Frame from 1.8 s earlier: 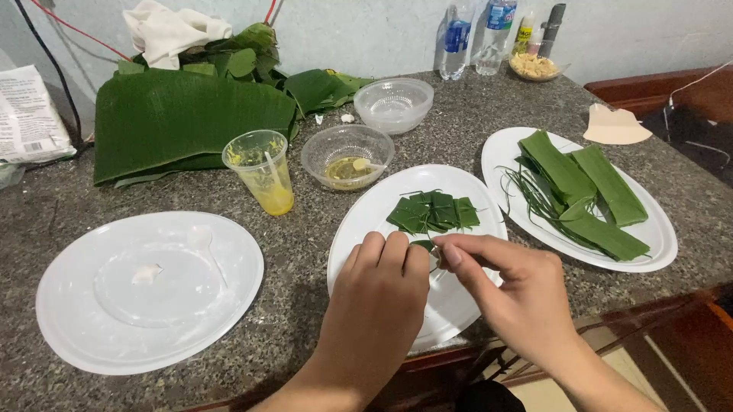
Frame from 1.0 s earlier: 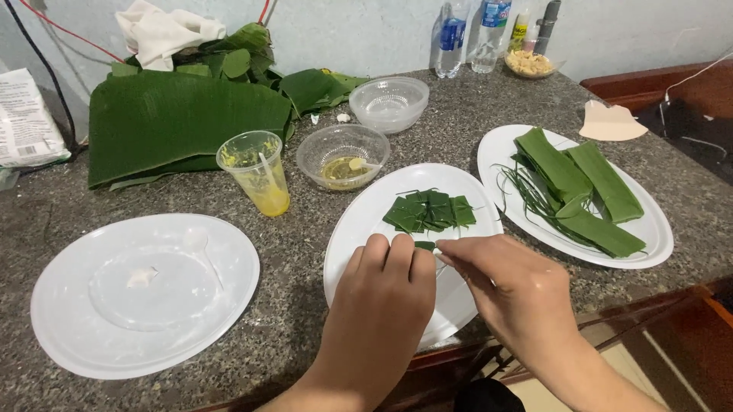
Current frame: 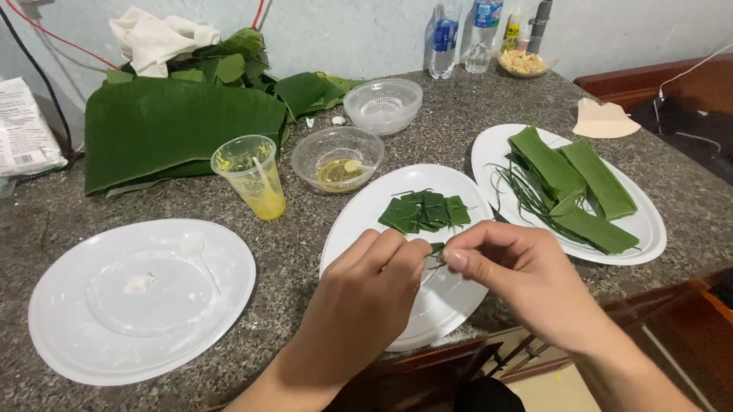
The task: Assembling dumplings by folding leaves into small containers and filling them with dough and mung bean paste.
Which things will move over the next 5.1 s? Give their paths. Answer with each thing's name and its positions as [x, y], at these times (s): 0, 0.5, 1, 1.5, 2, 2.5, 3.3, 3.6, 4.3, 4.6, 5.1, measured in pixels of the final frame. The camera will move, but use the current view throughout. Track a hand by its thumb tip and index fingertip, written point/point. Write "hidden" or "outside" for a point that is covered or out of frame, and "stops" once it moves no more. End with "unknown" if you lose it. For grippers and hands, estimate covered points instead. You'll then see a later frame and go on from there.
small folded banana leaf packet with tie: [435, 248] [428, 244] [430, 260] [432, 274] [413, 257] [406, 254] [391, 270] [383, 277] [384, 285] [374, 263] [377, 260]
left hand: [414, 266]/[422, 252] [417, 259]/[422, 249] [428, 266]/[452, 261] [419, 261]/[420, 267] [394, 264]/[389, 267] [389, 246]/[385, 253] [391, 246]/[382, 217] [385, 249]/[375, 199] [397, 273]/[380, 192] [378, 244]/[347, 177] [379, 243]/[347, 182]
right hand: [448, 258]/[441, 261] [470, 264]/[442, 252] [456, 255]/[458, 278] [440, 222]/[445, 238] [428, 226]/[429, 239] [419, 239]/[426, 250] [421, 225]/[418, 236] [401, 261]/[397, 230] [406, 252]/[399, 247] [417, 250]/[408, 219] [421, 254]/[415, 228]

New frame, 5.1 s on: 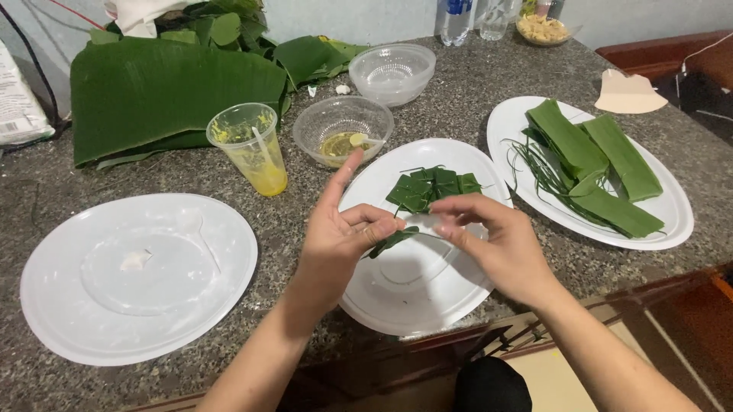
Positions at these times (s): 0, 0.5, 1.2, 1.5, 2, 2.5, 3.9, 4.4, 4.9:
small folded banana leaf packet with tie: [393, 240] [397, 247] [410, 266] [416, 272] [424, 260] [425, 275] [425, 253] [440, 179] [435, 175]
left hand: [398, 222]/[360, 154] [403, 231]/[371, 161] [417, 245]/[408, 187] [424, 245]/[395, 169] [422, 244]/[408, 181] [423, 246]/[439, 250] [436, 268]/[412, 242] [436, 181]/[427, 181] [363, 257]/[352, 225]
right hand: [438, 234]/[432, 206] [427, 246]/[433, 247] [432, 233]/[449, 185] [432, 234]/[437, 225] [444, 246]/[439, 240] [439, 236]/[435, 255] [579, 349]/[564, 323] unknown

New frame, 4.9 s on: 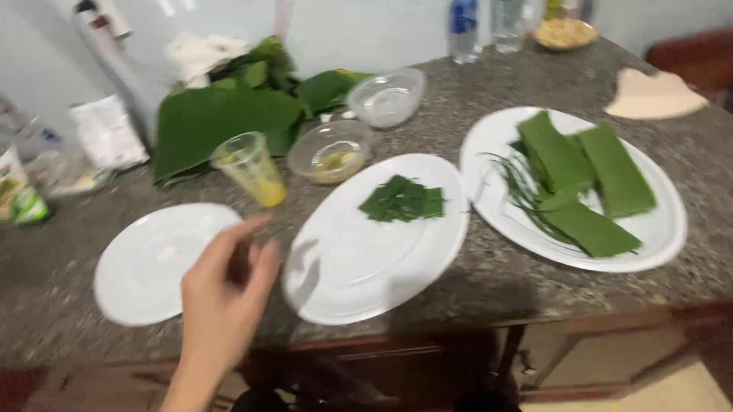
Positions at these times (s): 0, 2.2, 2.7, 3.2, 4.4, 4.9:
short rectangular banana leaf piece: [590, 229] [590, 229] [596, 215] [614, 155] [596, 255] [368, 281]
long banana leaf piece: [554, 153] [552, 134] [518, 140] [518, 140] [547, 154] [542, 151]

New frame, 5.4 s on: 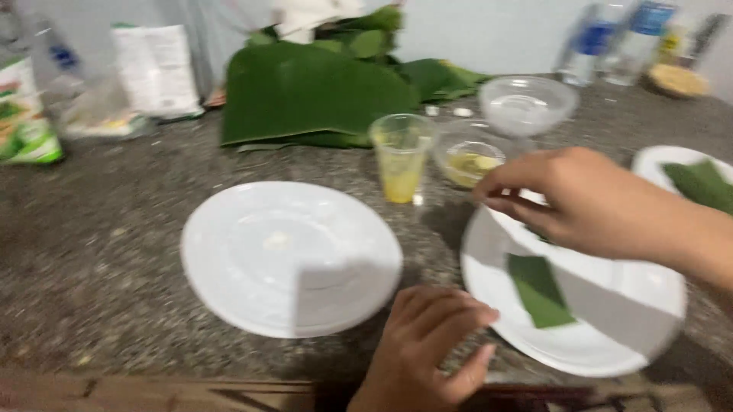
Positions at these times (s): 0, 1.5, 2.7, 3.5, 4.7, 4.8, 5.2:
white plastic spoon: [489, 164] [497, 168] [566, 255] [548, 292] hidden hidden [497, 169]
left hand: [482, 339]/[488, 318] [431, 345]/[443, 328] [564, 377]/[534, 318] [571, 368]/[531, 312] [291, 331]/[277, 297] [272, 331]/[262, 302] [225, 247]/[227, 234]
right hand: [486, 211]/[470, 204] [518, 127]/[522, 141] [631, 250]/[612, 251] [607, 281]/[589, 273] [401, 163]/[409, 137] [401, 159]/[404, 138] [330, 231]/[344, 224]

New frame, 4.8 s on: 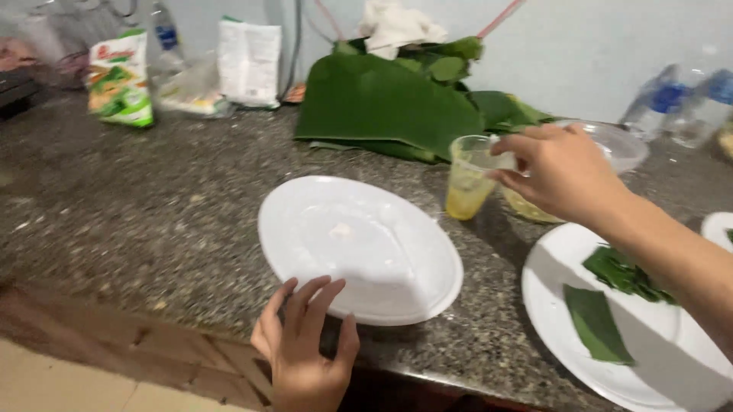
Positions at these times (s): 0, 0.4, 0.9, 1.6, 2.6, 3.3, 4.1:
white plastic spoon: [396, 229] [394, 228] [358, 212] [347, 230] [379, 238] [359, 257] [340, 232]
small piece of white dough: [340, 230] [340, 230] [340, 230] [336, 231] [369, 240] [352, 258] [348, 254]
left hand: [349, 317]/[343, 287] [311, 231]/[310, 220] [308, 220]/[312, 210] [319, 247]/[322, 223] [329, 240]/[337, 246] [295, 232]/[293, 214] [293, 234]/[296, 221]
right hand: [489, 179]/[493, 161] [399, 237]/[411, 232] [370, 213]/[363, 202] [385, 223]/[368, 229] [405, 239]/[374, 230] [386, 269]/[364, 259] [371, 262]/[341, 255]

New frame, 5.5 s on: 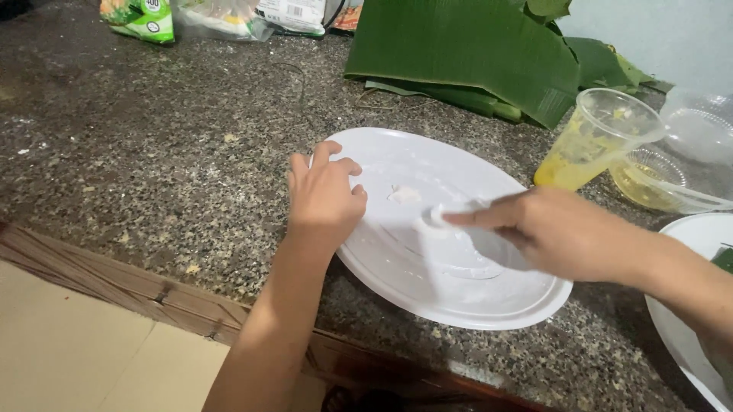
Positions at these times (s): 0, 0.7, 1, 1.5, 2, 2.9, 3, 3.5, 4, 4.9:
white plastic spoon: [441, 217] [416, 207] [435, 221] [455, 192] [446, 203] stops
small piece of white dough: [433, 225] [430, 229] [430, 227] [434, 222] [435, 226] [685, 255] outside outside outside outside
left hand: [353, 187]/[357, 175] [354, 190]/[356, 177] [354, 188]/[358, 177] [418, 226]/[429, 206] [416, 233]/[422, 223] [672, 257]/[650, 261] outside/[725, 300] outside outside/[727, 341] [716, 342]/[718, 329]
right hand: [475, 245]/[444, 233] [457, 238]/[420, 226] [472, 231]/[431, 220] [451, 222]/[455, 216] [451, 230]/[454, 228] [726, 256]/[721, 260] outside outside outside outside

